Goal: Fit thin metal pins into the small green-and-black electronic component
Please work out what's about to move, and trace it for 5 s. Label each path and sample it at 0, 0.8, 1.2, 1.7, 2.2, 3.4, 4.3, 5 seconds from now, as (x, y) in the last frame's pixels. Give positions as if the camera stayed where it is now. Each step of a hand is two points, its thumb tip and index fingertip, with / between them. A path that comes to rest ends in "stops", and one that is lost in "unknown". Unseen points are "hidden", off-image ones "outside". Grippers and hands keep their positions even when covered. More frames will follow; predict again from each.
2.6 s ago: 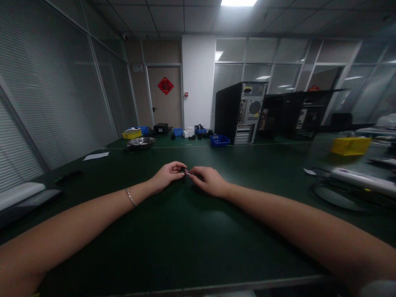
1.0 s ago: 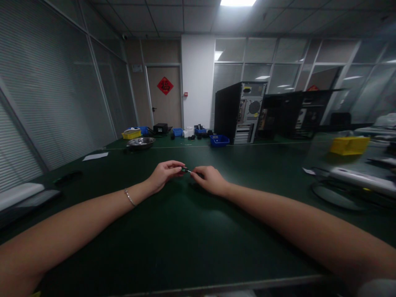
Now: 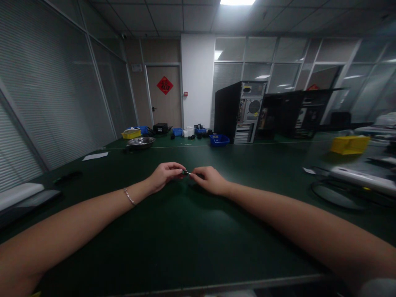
small black component housing: (184, 172) (185, 172) (186, 172) (181, 168) (184, 164) (186, 171) (181, 177) (179, 181)
left hand: (184, 172)/(185, 169) (183, 172)/(185, 169) (184, 172)/(185, 169) (182, 169)/(181, 164) (184, 169)/(187, 162) (185, 171)/(188, 169) (189, 182)/(192, 184) (191, 185)/(190, 192)

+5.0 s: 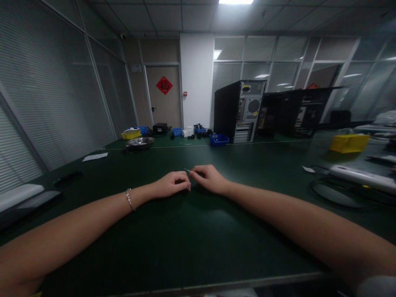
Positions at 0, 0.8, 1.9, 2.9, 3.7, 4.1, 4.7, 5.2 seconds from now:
small black component housing: (179, 181) (180, 181) (177, 180) (179, 179) (179, 180) (180, 178) (182, 175) (184, 174)
thin metal tweezers: (189, 171) (190, 171) (196, 180) (194, 177) (192, 178) (190, 179) (190, 180) (192, 175)
small green circuit board: (191, 191) (191, 191) (191, 191) (189, 180) (186, 180) (186, 180) hidden hidden
left hand: (191, 185)/(190, 192) (191, 189)/(191, 186) (185, 187)/(188, 177) (187, 187)/(189, 176) (190, 189)/(188, 177) (189, 187)/(187, 175) (189, 182)/(188, 171) (187, 181)/(188, 170)
right hand: (191, 175)/(190, 180) (191, 175)/(190, 179) (200, 189)/(191, 189) (194, 185)/(190, 177) (190, 185)/(186, 178) (191, 185)/(188, 178) (192, 187)/(187, 177) (191, 182)/(187, 176)

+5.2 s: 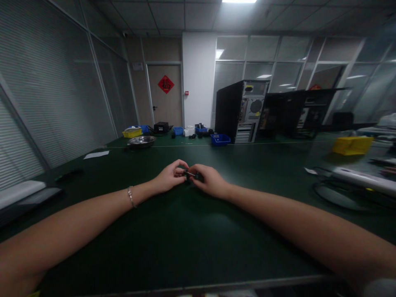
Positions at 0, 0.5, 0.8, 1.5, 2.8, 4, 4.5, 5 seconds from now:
left hand: (188, 180)/(189, 169) (189, 177)/(190, 170) (188, 177)/(190, 169) (187, 171)/(192, 171) (188, 178)/(193, 174) (187, 179)/(187, 167) (189, 177)/(194, 170) (188, 174)/(193, 166)
right hand: (193, 181)/(188, 175) (191, 179)/(190, 176) (192, 176)/(191, 174) (194, 173)/(199, 179) (194, 178)/(195, 180) (194, 176)/(197, 180) stops

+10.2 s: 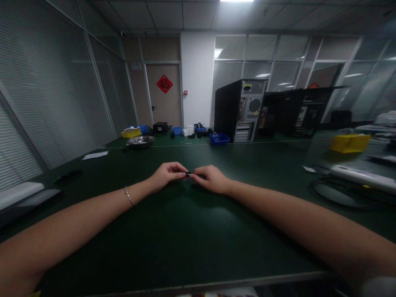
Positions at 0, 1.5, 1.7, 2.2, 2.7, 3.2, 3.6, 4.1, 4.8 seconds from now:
small black component housing: (187, 174) (187, 172) (187, 172) (187, 172) (187, 171) (188, 173) (184, 172) (182, 164) (185, 167)
left hand: (186, 176)/(187, 172) (186, 174)/(187, 170) (186, 174)/(187, 171) (185, 174)/(187, 170) (186, 173)/(187, 169) (185, 175)/(188, 171) (184, 170)/(182, 163) (185, 170)/(186, 165) (186, 172)/(190, 170)

